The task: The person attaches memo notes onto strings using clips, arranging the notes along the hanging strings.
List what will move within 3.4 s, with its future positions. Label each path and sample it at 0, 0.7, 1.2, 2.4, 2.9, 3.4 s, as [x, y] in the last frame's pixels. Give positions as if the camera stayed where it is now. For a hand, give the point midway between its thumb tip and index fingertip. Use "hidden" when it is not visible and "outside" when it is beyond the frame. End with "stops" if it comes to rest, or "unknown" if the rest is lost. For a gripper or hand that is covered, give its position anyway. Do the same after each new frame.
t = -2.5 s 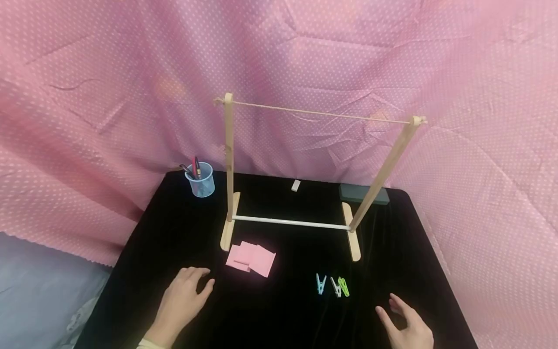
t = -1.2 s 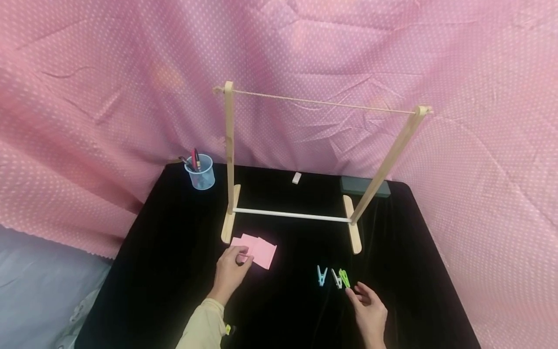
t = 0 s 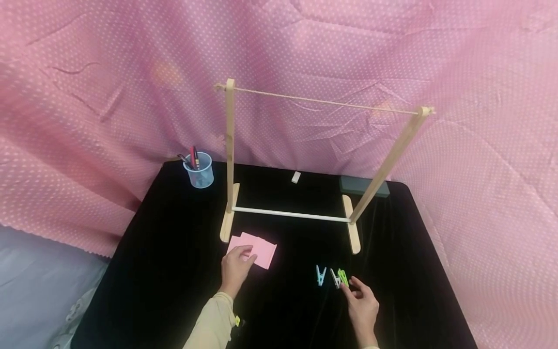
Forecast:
pink memo note: [264, 252] [265, 252] [265, 253] [265, 228] [267, 207] [265, 180]
green clothespin: [343, 277] [341, 277] [342, 276] [348, 268] [344, 241] [327, 202]
left hand: [251, 250] [252, 249] [250, 250] [249, 226] [250, 205] [247, 181]
right hand: [343, 280] [341, 279] [341, 278] [345, 268] [340, 242] [323, 204]

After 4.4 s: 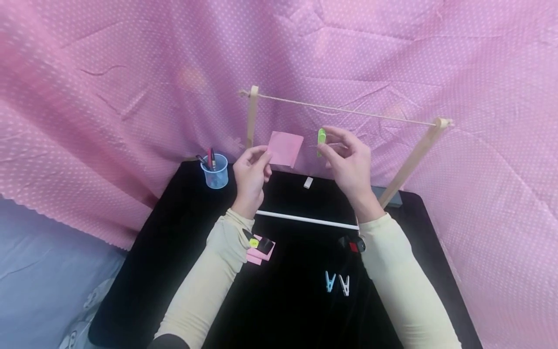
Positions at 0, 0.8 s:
pink memo note: [285, 149] [284, 125]
green clothespin: [322, 137] [302, 90]
left hand: [267, 150] [267, 127]
right hand: [317, 137] [300, 86]

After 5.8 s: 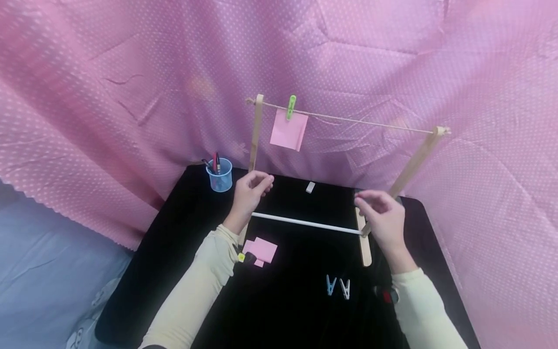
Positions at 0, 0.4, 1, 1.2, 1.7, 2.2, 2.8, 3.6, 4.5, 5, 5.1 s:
left hand: [268, 178] [264, 207] [252, 230] [251, 234] [251, 241] [254, 245] [255, 246] [258, 245] [259, 247] stops
right hand: [354, 198] [354, 245] [351, 281] [352, 284] [349, 283] [345, 283] stops

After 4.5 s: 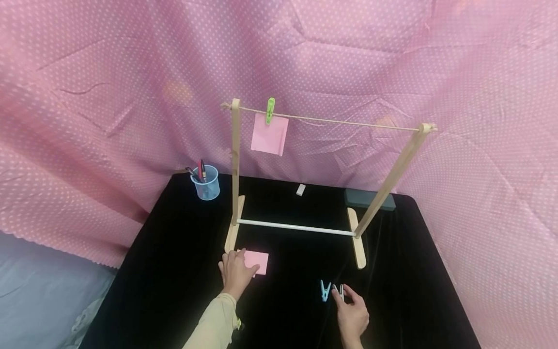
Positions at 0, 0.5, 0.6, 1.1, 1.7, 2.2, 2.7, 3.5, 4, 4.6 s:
pink memo note: [256, 262] [257, 262] [257, 262] [258, 262] [258, 262] [257, 256] [260, 246] [296, 219] [310, 198] [322, 171]
gray clothespin: [340, 292] [340, 291] [341, 291] [341, 289] [341, 290] [341, 290] [343, 290] [348, 263] [351, 237] [354, 191]
left hand: [249, 256] [249, 258] [249, 258] [245, 256] [244, 254] [245, 250] [249, 238] [283, 209] [294, 187] [304, 162]
right hand: [335, 287] [336, 287] [337, 287] [337, 286] [338, 287] [340, 287] [340, 281] [345, 254] [349, 229] [351, 184]

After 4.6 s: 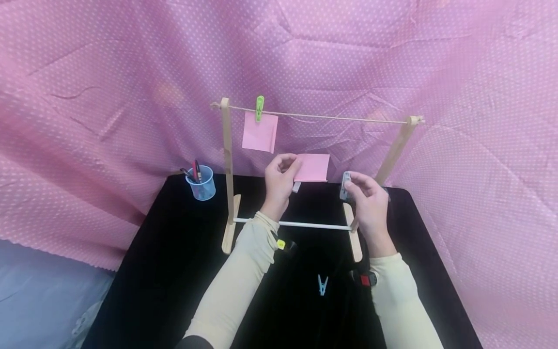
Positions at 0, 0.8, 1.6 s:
pink memo note: [313, 168] [314, 152] [314, 146]
gray clothespin: [344, 186] [337, 136] [325, 112]
left hand: [296, 159] [297, 142] [296, 135]
right hand: [342, 179] [335, 128] [324, 104]

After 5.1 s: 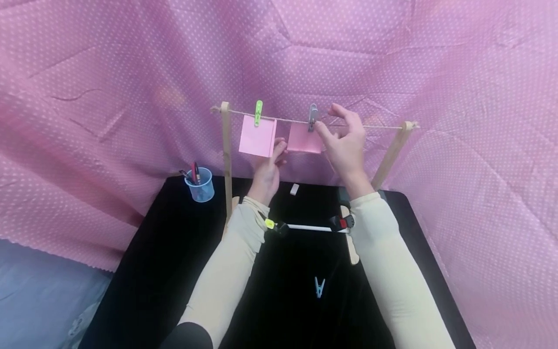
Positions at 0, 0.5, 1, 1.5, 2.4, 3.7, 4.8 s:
left hand: [281, 142] [258, 183] [246, 222] [236, 244] [233, 257] stops
right hand: [321, 115] [338, 177] [328, 241] [328, 276] [326, 281] [317, 276] [323, 275]

